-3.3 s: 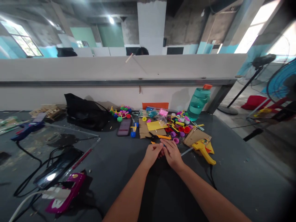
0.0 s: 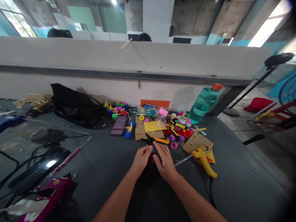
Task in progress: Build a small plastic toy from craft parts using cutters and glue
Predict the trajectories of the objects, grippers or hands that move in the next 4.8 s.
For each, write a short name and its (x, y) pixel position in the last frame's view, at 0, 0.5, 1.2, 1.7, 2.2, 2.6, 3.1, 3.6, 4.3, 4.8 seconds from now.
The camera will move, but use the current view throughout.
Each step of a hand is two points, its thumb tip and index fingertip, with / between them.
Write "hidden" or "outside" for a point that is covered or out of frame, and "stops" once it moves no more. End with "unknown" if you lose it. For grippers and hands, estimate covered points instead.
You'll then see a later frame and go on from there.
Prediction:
small black cylinder with teal tip: (154, 151) (156, 152) (149, 147) (150, 148) (151, 150) hidden hidden hidden (146, 150) (157, 151)
left hand: (153, 146)/(155, 154) (154, 147)/(154, 159) (147, 144)/(150, 141) (136, 140)/(151, 136) (152, 150)/(153, 140) (140, 141)/(154, 137) (137, 141)/(154, 138) (135, 141)/(150, 135) (135, 140)/(150, 136) (154, 148)/(159, 148)
right hand: (156, 154)/(153, 144) (156, 154)/(153, 145) (149, 158)/(150, 142) (146, 166)/(147, 146) (153, 157)/(153, 142) (145, 167)/(149, 145) (145, 166)/(150, 144) (141, 177)/(144, 150) (145, 166)/(146, 147) (157, 152)/(156, 148)

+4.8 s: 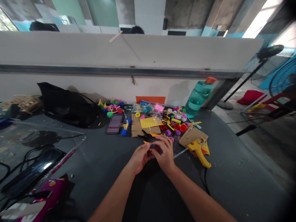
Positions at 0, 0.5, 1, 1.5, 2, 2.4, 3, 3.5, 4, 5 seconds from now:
small black cylinder with teal tip: (153, 147) (146, 142) (146, 147) (145, 145) (144, 147) (143, 148) (142, 150) (152, 146) (153, 147) hidden
left hand: (150, 143)/(155, 144) (147, 144)/(148, 138) (153, 146)/(152, 146) (148, 142)/(151, 141) (139, 139)/(150, 135) (136, 138)/(148, 134) (131, 136)/(145, 133) (150, 142)/(153, 145) (149, 142)/(153, 144) (131, 138)/(145, 132)
right hand: (153, 147)/(153, 144) (159, 148)/(163, 133) (154, 157)/(157, 137) (155, 154)/(159, 138) (139, 168)/(142, 144) (139, 168)/(141, 144) (146, 156)/(142, 144) (155, 147)/(150, 141) (154, 148)/(150, 142) (138, 175)/(140, 147)

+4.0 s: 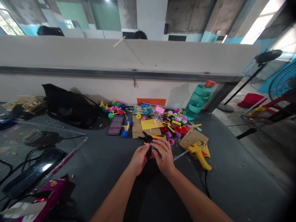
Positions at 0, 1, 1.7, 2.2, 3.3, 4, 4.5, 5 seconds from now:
small black cylinder with teal tip: (154, 148) hidden (144, 150) hidden (155, 150) stops
left hand: (150, 144)/(153, 145) (132, 139)/(145, 133) (134, 139)/(147, 134) unknown
right hand: (155, 149)/(150, 144) (139, 176)/(141, 149) (139, 173)/(143, 147) (136, 184)/(136, 154) (152, 150)/(151, 144) (154, 150)/(152, 145) stops

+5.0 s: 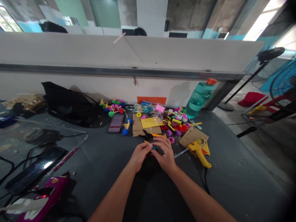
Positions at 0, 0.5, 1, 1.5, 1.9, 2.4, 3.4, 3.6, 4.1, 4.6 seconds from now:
small black cylinder with teal tip: (155, 148) (156, 146) (151, 147) (146, 148) (147, 148) (141, 148) (143, 146) (144, 146) (149, 145) (154, 145)
left hand: (153, 145)/(154, 148) (148, 140)/(154, 140) (136, 138)/(149, 133) (133, 137)/(147, 132) (136, 137)/(150, 133) (132, 136)/(144, 131) (135, 137)/(147, 133) (133, 136)/(146, 132) (134, 137)/(146, 132) (141, 135)/(146, 131)
right hand: (153, 149)/(153, 145) (155, 149)/(151, 142) (143, 161)/(147, 140) (142, 167)/(145, 143) (143, 165)/(146, 142) (138, 173)/(142, 146) (139, 172)/(140, 147) (142, 165)/(144, 143) (140, 169)/(139, 148) (154, 146)/(153, 142)

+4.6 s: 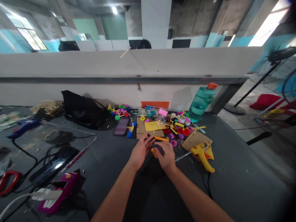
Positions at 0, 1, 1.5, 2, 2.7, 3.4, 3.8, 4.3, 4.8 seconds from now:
small black cylinder with teal tip: (156, 147) (169, 142) (159, 154) (158, 155) (167, 143) (165, 146) (160, 148) (157, 149) (157, 150)
yellow plastic toy with blue wheels: (131, 129) (146, 148) (148, 154) (148, 155) (129, 132) (132, 129) stops
left hand: (143, 137)/(148, 133) (136, 151)/(138, 145) (142, 157)/(144, 151) (142, 158)/(145, 151) (127, 138)/(124, 135) (136, 136)/(133, 134) (154, 144)/(157, 151) stops
right hand: (156, 148)/(155, 144) (168, 144)/(168, 137) (157, 153)/(153, 148) (156, 154)/(152, 149) (166, 145)/(165, 139) (162, 145)/(161, 139) (158, 147)/(155, 143) (155, 149)/(152, 145) (154, 150)/(153, 145)

